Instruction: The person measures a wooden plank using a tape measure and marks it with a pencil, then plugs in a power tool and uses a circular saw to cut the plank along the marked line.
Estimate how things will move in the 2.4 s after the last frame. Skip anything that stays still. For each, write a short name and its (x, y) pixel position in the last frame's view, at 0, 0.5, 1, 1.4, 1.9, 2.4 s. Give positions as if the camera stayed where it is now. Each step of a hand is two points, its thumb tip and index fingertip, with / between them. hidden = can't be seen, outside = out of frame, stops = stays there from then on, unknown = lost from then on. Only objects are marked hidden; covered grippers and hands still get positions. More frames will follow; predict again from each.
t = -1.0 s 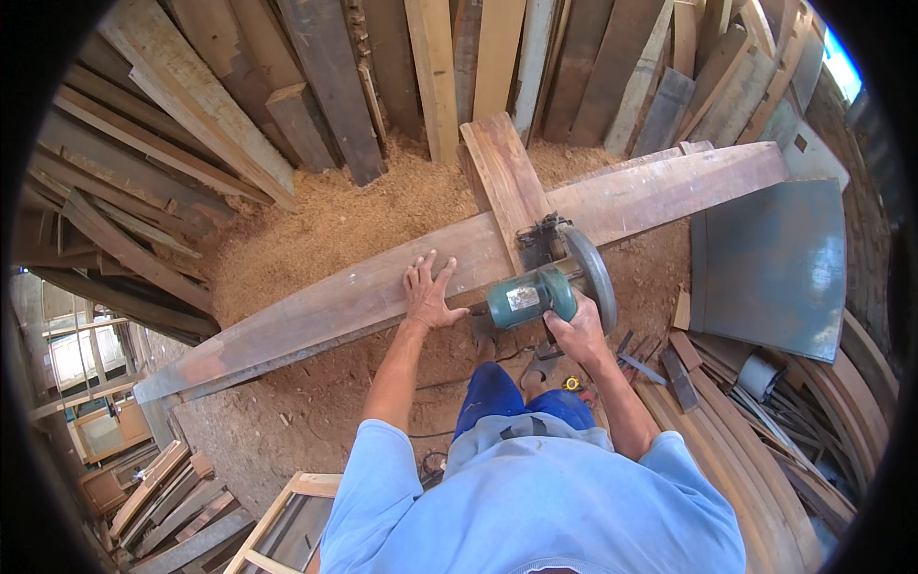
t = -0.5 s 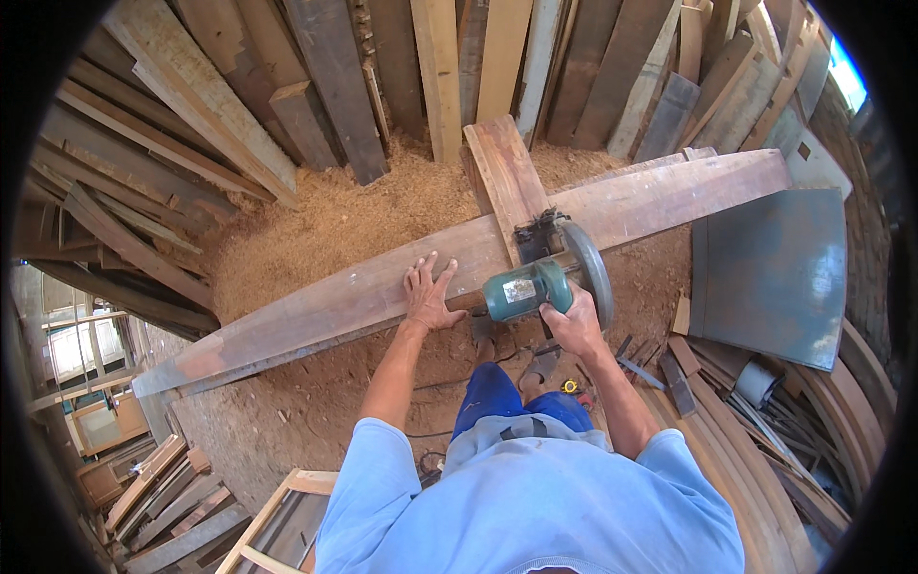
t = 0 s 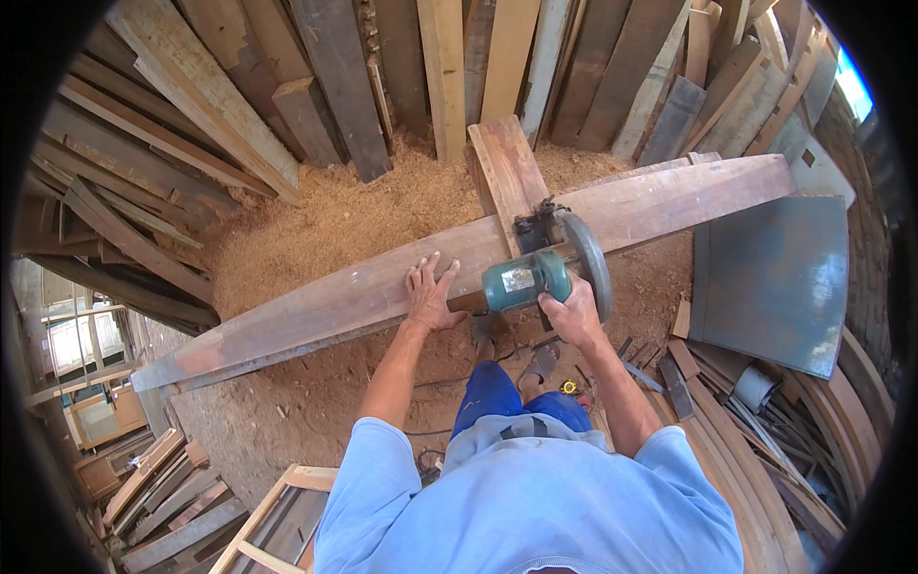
teal circular saw: (548, 270) (544, 257) (540, 245) (537, 232) (531, 218) (528, 209)
right hand: (547, 296)/(546, 282) (543, 283)/(542, 271) (539, 270)/(540, 258) (533, 256)/(536, 245) (525, 237)/(527, 226) (515, 221)/(519, 212)

